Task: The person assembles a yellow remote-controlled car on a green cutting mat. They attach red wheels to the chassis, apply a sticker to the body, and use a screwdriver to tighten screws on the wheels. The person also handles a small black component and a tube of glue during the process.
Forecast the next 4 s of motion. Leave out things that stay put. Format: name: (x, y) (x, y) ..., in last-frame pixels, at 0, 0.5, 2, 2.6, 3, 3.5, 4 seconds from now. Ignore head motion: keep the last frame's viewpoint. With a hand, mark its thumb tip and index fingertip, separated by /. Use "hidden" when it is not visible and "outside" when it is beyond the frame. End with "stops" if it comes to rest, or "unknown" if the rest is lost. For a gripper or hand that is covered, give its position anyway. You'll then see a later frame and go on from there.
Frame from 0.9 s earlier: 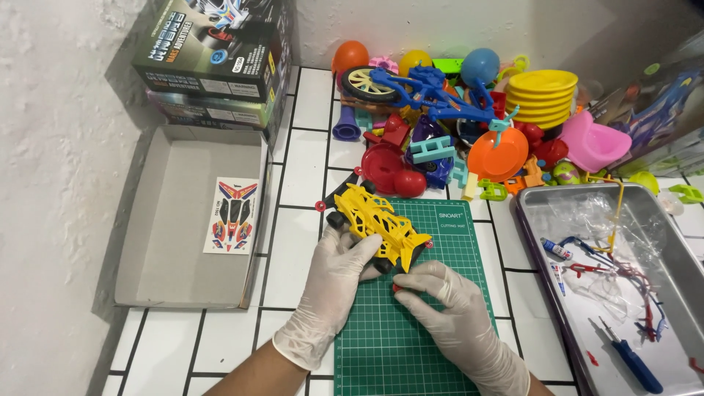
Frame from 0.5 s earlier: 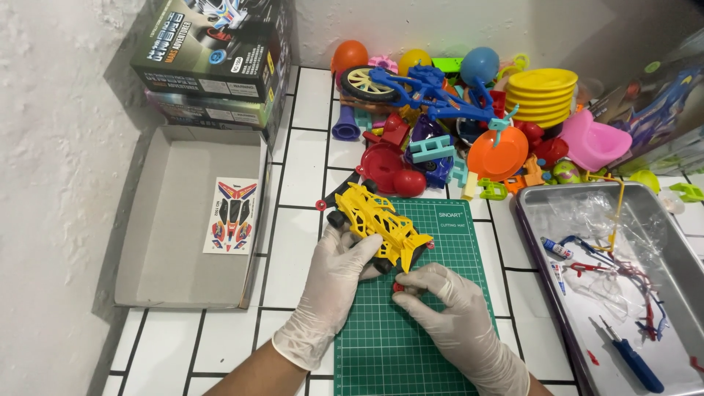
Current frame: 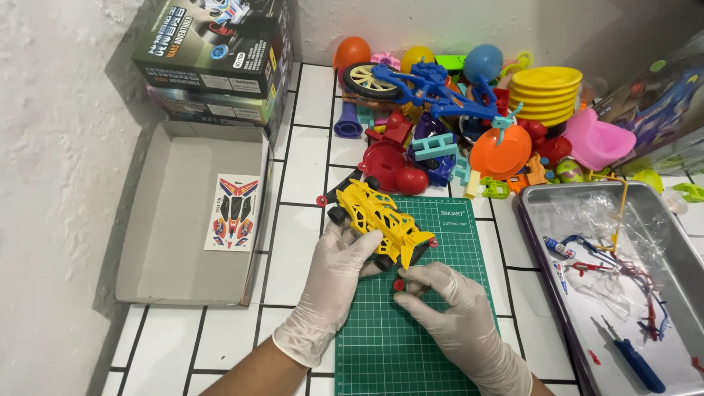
yellow toy car: (380, 220) (382, 222) (376, 259) (199, 207) (186, 191) (191, 190) (191, 195)
left hand: (380, 233)/(370, 209) (382, 234)/(374, 214) (366, 261)/(375, 254) (192, 210)/(193, 195) (175, 197)/(169, 189) (164, 202)/(168, 193) (156, 204)/(160, 199)
right hand: (396, 299)/(401, 272) (397, 299)/(399, 280) (410, 254)/(395, 248) (195, 213)/(223, 208) (178, 210)/(203, 201) (191, 230)/(218, 204) (191, 205)/(219, 202)

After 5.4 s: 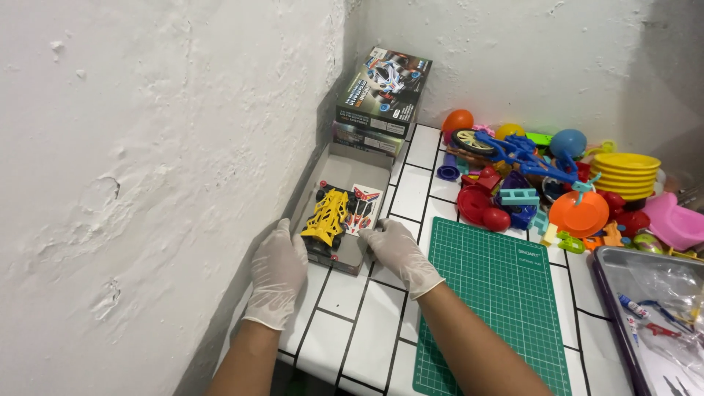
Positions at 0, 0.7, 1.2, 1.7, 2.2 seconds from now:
yellow toy car: (327, 218) (327, 218) (341, 234) (397, 266) (458, 341)
open grey cardboard box: (342, 206) (347, 211) (358, 221) (410, 254) (474, 320)
left hand: (294, 236)/(286, 223) (292, 241)/(295, 222) (299, 253)/(303, 225) (352, 271)/(352, 260) (423, 332)/(418, 295)
right hand: (354, 234)/(371, 230) (362, 238)/(374, 233) (387, 245)/(392, 234) (457, 287)/(443, 262) (533, 367)/(506, 325)

